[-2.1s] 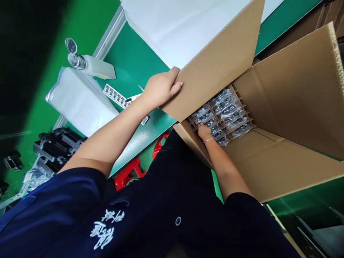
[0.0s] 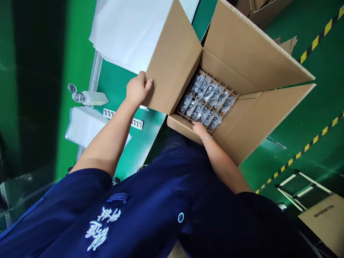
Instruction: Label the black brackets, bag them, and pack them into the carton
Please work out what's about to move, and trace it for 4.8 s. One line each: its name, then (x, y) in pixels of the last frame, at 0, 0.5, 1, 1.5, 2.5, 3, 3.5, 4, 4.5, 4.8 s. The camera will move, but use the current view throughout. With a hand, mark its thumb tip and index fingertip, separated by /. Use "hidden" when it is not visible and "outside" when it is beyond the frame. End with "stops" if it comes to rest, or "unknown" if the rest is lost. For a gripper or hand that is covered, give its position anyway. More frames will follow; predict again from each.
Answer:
open cardboard carton with dividers: (211, 97) (209, 95) (203, 98) (206, 97) (207, 96) (213, 100) (214, 97) (213, 98) (211, 98) (210, 98)
left hand: (151, 80)/(148, 79) (151, 82)/(147, 81) (151, 82)/(149, 83) (159, 95)/(166, 85) (163, 103)/(169, 93) (165, 104)/(170, 93) (169, 105)/(171, 93) stops
right hand: (189, 127)/(191, 124) (195, 126)/(193, 122) (187, 124)/(188, 121) (196, 134)/(197, 129) (199, 139)/(199, 132) (200, 140)/(199, 133) (203, 142)/(203, 135) stops

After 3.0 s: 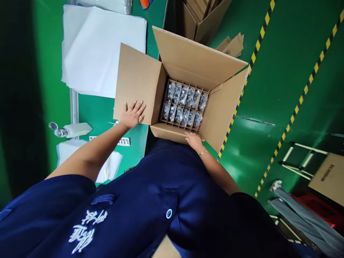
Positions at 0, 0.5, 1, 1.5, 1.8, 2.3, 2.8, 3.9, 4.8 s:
open cardboard carton with dividers: (185, 100) (187, 98) (186, 99) (183, 99) (181, 100) (180, 96) (181, 96) (185, 96) (187, 99)
left hand: (143, 116)/(145, 105) (148, 116)/(146, 105) (147, 116)/(146, 105) (148, 116)/(148, 105) (148, 116)/(148, 105) (132, 97)/(130, 85) (134, 100)/(131, 87) stops
right hand: (187, 139)/(185, 133) (191, 140)/(189, 134) (191, 140)/(190, 135) (192, 139)/(190, 134) (193, 139)/(190, 135) (184, 131)/(182, 127) (165, 120)/(165, 112) (171, 119)/(173, 110) (178, 121)/(180, 115)

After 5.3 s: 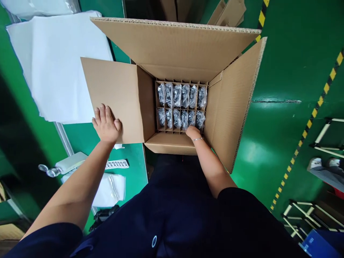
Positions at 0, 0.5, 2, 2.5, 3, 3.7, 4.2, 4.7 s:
white foam sheet: (64, 68) (64, 68) (64, 68) (64, 68) (64, 68) (72, 77) (72, 78) (63, 81)
open cardboard carton with dividers: (181, 100) (181, 101) (162, 95) (126, 105) outside outside stops
left hand: (119, 120)/(107, 107) (119, 120)/(107, 107) (120, 119)/(112, 107) (114, 119)/(109, 106) (96, 133)/(98, 118) (89, 131)/(95, 124) (98, 129)/(102, 124) (85, 116)/(89, 114)

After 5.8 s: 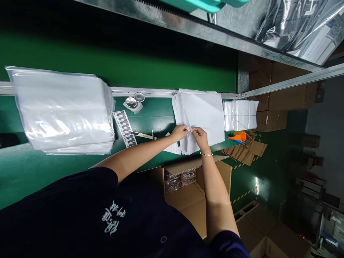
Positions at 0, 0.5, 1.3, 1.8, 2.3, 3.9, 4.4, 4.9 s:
white foam sheet: (201, 119) (200, 120) (201, 120) (201, 120) (202, 120) (195, 187) (189, 183) (186, 187)
left hand: (187, 132)/(187, 134) (183, 129)/(187, 130) (183, 136)/(184, 139) (186, 133)/(188, 134) (186, 133)/(186, 138) (172, 184)/(179, 172) (176, 175)/(177, 165) unknown
right hand: (192, 131)/(191, 131) (189, 132)/(188, 131) (190, 134)/(188, 135) (192, 134)/(191, 135) (195, 134)/(194, 134) (172, 183)/(173, 180) (168, 185)/(169, 182) (167, 194)/(165, 191)

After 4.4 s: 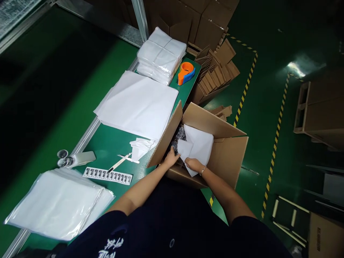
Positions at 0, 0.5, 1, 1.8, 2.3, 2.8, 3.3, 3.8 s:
white foam sheet: (196, 148) (193, 153) (204, 157) (153, 179) (165, 179) outside outside outside
right hand: (185, 166)/(185, 164) (187, 173)/(184, 173) unknown

